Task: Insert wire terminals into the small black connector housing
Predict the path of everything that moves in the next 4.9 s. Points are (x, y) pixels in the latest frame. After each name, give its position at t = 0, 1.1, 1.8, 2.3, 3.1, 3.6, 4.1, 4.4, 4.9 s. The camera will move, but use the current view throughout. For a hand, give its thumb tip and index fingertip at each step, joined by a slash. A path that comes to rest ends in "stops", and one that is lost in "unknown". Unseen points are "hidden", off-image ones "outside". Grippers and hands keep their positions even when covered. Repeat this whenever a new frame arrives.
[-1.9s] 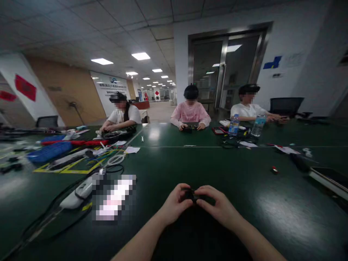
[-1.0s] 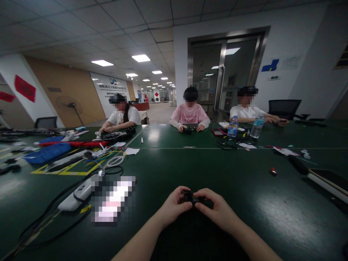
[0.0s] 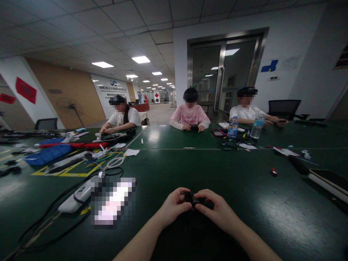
small wire terminal piece: hidden hidden hidden (206, 187) (220, 178) (218, 179) (209, 183) (200, 192) (194, 200)
right hand: (197, 206)/(193, 198) (198, 207)/(194, 200) (197, 206)/(194, 199) (205, 191)/(204, 184) (222, 180)/(221, 173) (221, 181)/(219, 174) (209, 188)/(208, 179) (202, 197)/(199, 189) (199, 206)/(193, 200)

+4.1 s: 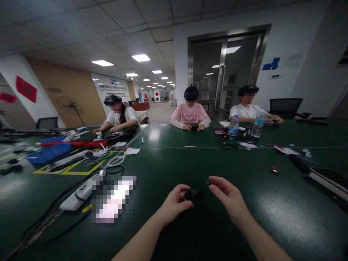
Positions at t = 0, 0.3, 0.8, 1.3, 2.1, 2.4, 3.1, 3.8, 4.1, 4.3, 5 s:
small black connector housing: (194, 195) (193, 195) (191, 196) (191, 197) (191, 195) (192, 200) (193, 201) stops
small wire terminal piece: (209, 181) (200, 190) (194, 198) (195, 198) (196, 199) (197, 200) (197, 202) stops
left hand: (192, 205)/(190, 190) (193, 205)/(190, 190) (194, 206)/(191, 191) (195, 207)/(192, 192) (193, 201)/(191, 190) (190, 208)/(191, 195) stops
right hand: (209, 186)/(208, 178) (202, 195)/(199, 187) (199, 204)/(193, 198) (200, 206)/(193, 199) (200, 203)/(194, 195) (202, 209)/(195, 192) (203, 212)/(197, 196) (198, 211)/(194, 203) stops

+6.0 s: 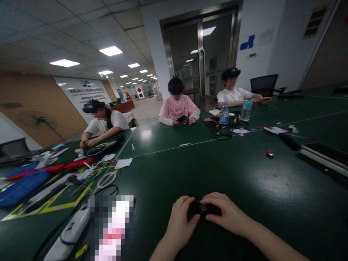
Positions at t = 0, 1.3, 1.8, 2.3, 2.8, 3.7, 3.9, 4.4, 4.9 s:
left hand: (195, 217)/(195, 200) (200, 212)/(198, 198) (199, 213)/(197, 196) (196, 212)/(197, 197) (196, 213)/(196, 195) (196, 211)/(198, 197) stops
right hand: (208, 219)/(200, 205) (209, 210)/(202, 200) stops

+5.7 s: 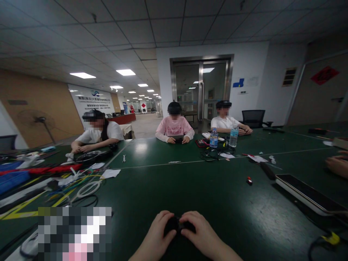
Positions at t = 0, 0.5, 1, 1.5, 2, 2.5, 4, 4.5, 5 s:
small black connector housing: (175, 225) (175, 224) (176, 225) (178, 225) (177, 224) (178, 225) (179, 218) stops
small wire terminal piece: hidden (181, 225) (180, 223) (199, 197) (203, 193) (206, 191) (183, 218) (183, 221) (181, 221)
left hand: (171, 232)/(175, 217) (171, 233)/(174, 218) (173, 236)/(176, 219) (173, 238)/(176, 218) (175, 231)/(175, 215) (173, 236)/(176, 218) (179, 228)/(177, 211) (180, 227)/(178, 213) (179, 225)/(178, 212)
right hand: (183, 233)/(179, 224) (184, 233)/(178, 223) (185, 226)/(180, 219) (201, 199)/(199, 192) (207, 194)/(205, 189) (209, 193)/(207, 189) (188, 222)/(183, 210) (186, 222)/(182, 219) (186, 223)/(180, 220)

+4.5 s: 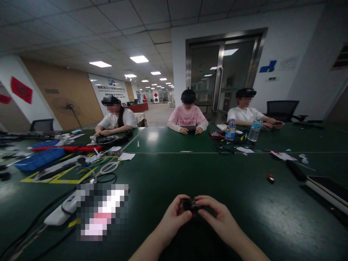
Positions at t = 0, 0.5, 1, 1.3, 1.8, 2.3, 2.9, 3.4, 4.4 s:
right hand: (198, 209)/(194, 206) (198, 210)/(192, 207) (198, 210)/(193, 208) (198, 210)/(194, 208) (198, 216)/(192, 211) (195, 223)/(191, 209) (198, 214)/(193, 207) stops

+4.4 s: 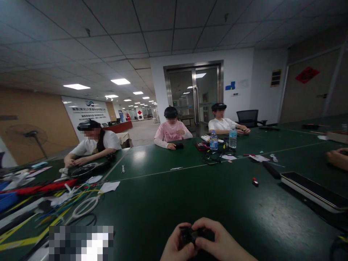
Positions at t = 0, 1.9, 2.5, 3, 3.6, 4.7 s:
small wire terminal piece: (194, 236) (194, 240) (194, 241) (194, 240) hidden (208, 210)
right hand: (197, 243)/(191, 232) (198, 243)/(192, 237) (197, 244)/(192, 236) (197, 248)/(192, 238) (197, 248)/(191, 238) (210, 212)/(207, 204)

